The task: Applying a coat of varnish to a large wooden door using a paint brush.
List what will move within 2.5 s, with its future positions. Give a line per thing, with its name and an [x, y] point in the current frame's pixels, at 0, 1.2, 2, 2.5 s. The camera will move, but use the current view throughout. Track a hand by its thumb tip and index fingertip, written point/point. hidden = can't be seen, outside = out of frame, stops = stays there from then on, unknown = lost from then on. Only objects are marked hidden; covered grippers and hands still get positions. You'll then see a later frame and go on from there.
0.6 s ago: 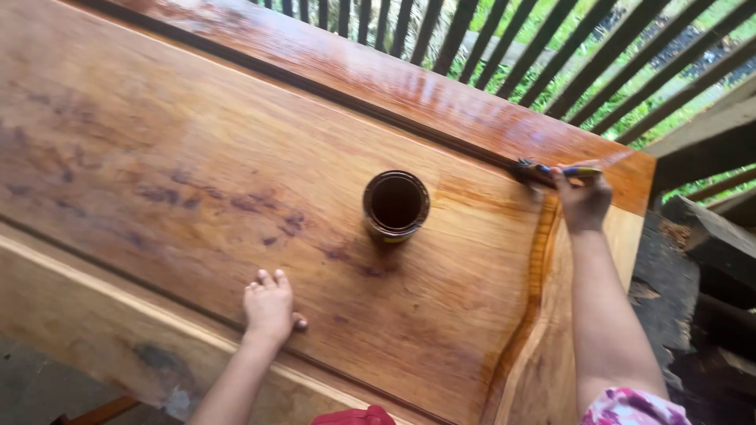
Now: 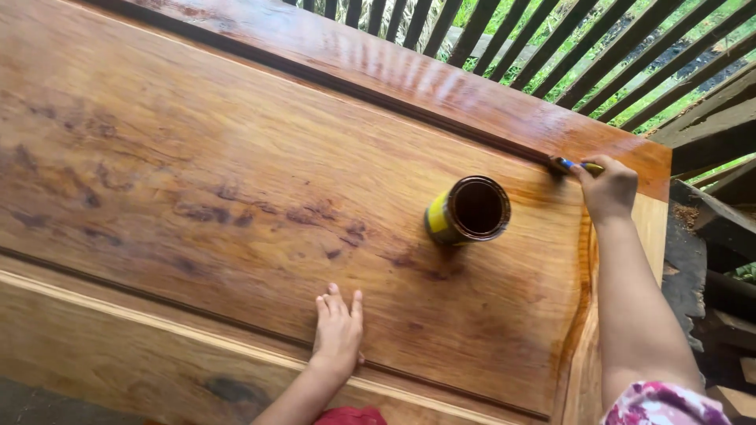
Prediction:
blue and yellow paint brush: [574, 166] [535, 107] [479, 196] [497, 195]
left hand: [361, 356]/[350, 291] [347, 313]/[359, 288] [352, 339]/[366, 288] [349, 345]/[365, 289]
right hand: [571, 166]/[583, 162] [548, 93]/[560, 95] [464, 198]/[479, 192] [502, 186]/[522, 184]

